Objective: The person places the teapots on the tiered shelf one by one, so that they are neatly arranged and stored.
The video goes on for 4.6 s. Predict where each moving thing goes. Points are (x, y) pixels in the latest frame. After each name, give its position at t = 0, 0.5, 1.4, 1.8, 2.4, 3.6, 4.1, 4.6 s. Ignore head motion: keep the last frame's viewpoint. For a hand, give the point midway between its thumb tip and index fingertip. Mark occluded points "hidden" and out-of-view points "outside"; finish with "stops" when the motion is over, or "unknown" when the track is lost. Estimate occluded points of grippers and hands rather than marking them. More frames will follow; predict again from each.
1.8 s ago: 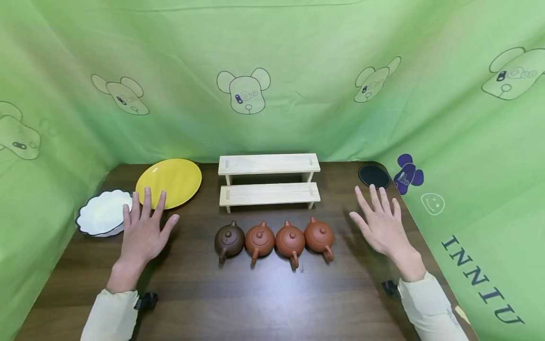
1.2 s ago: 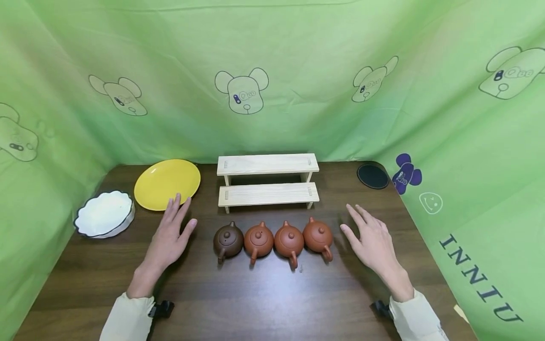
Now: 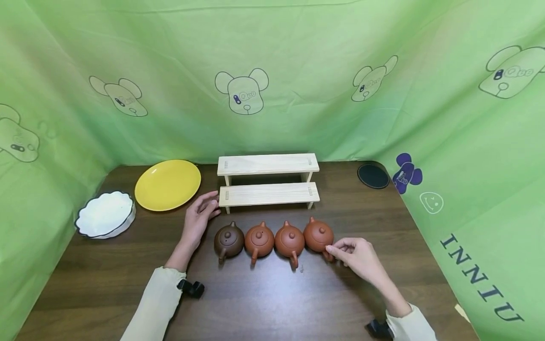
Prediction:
reddish-brown clay teapot: (318, 236) (318, 235) (319, 235) (321, 229) (323, 218) (292, 184) (274, 170) (258, 162)
right hand: (334, 253) (331, 256) (332, 257) (333, 251) (330, 240) (296, 204) (274, 186) (257, 176)

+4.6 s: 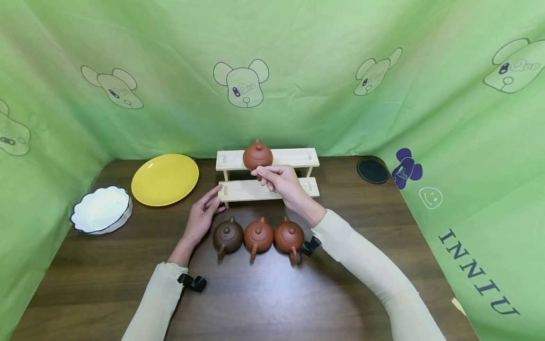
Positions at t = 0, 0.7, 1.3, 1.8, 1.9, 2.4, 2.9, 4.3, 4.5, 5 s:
reddish-brown clay teapot: (257, 157) (246, 152) stops
right hand: (257, 171) (244, 166) (245, 166) (247, 166) (247, 166) (247, 166) (253, 165) (289, 197) (293, 204) (306, 221)

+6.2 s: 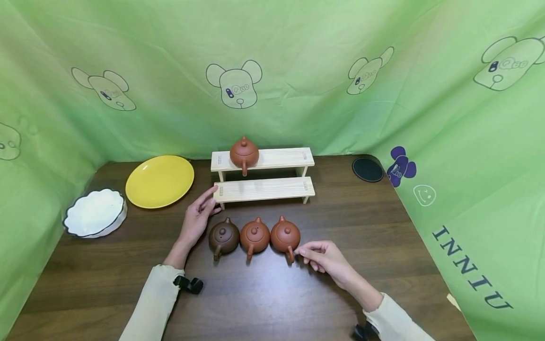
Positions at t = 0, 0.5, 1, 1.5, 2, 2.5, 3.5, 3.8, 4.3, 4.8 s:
reddish-brown clay teapot: (285, 236) (285, 236) (286, 237) (286, 236) (287, 236) (288, 234) (301, 210) (301, 202) (299, 186) (297, 171)
right hand: (302, 254) (293, 261) (288, 261) (289, 260) (291, 260) (293, 257) (306, 233) (305, 224) (303, 204) (300, 189)

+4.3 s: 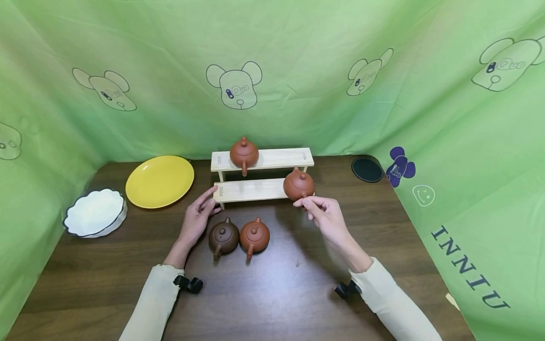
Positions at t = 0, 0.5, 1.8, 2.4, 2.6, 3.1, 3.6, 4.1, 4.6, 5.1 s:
reddish-brown clay teapot: (299, 186) (297, 171) (287, 154) stops
right hand: (303, 204) (300, 189) (289, 168) (284, 165) (285, 165) (288, 168) (297, 172) (301, 184) (302, 192) (290, 215)

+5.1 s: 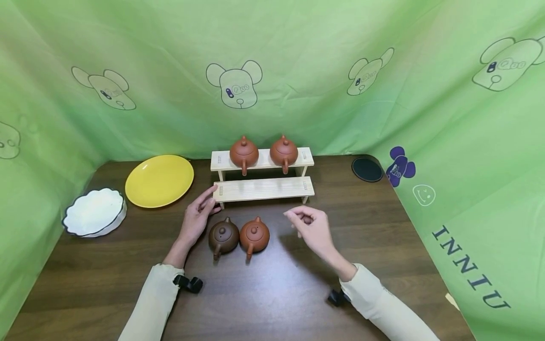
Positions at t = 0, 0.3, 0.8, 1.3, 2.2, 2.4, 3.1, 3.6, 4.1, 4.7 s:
reddish-brown clay teapot: (254, 236) (254, 236) (254, 236) (254, 236) (257, 236) (257, 236) (257, 236) (259, 235) (260, 224) (260, 209)
right hand: (290, 215) (279, 233) (267, 252) (258, 263) (258, 260) (259, 258) (259, 258) (261, 256) (261, 244) (261, 228)

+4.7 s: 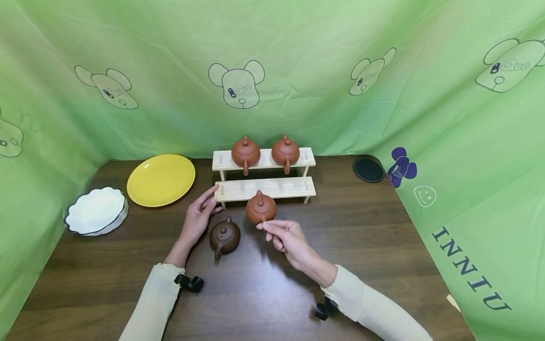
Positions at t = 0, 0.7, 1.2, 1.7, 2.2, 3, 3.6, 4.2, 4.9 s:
reddish-brown clay teapot: (261, 209) (256, 195) (252, 189) (250, 183) stops
right hand: (262, 228) (255, 210) (252, 203) (249, 196) (249, 194) (251, 195) (260, 197) (258, 212) (262, 224)

